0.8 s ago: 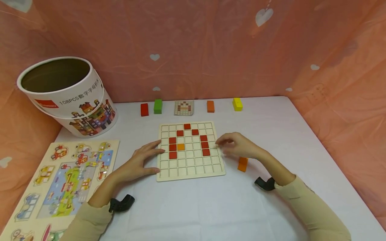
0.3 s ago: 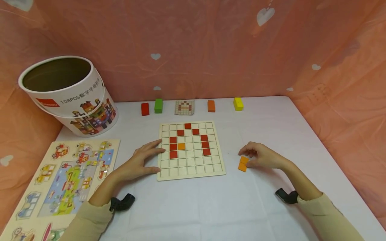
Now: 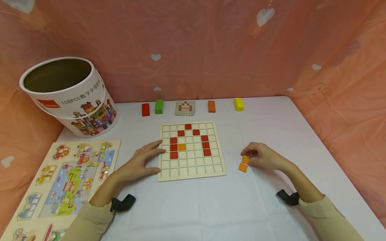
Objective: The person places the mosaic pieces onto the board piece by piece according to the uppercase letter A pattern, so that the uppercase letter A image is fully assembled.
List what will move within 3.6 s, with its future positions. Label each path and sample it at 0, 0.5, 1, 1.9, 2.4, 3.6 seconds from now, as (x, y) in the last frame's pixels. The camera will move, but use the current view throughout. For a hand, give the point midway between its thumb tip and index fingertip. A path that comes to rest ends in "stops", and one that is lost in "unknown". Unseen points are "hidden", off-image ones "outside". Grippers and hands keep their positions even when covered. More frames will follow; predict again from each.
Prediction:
orange square mosaic tile: (245, 159) (247, 154) (206, 144) (190, 146) stops
orange square mosaic tile: (243, 167) (243, 167) (243, 167) (243, 167) (243, 167) (217, 151)
right hand: (242, 160) (242, 155) (203, 144) (188, 144) (224, 158) (215, 153)

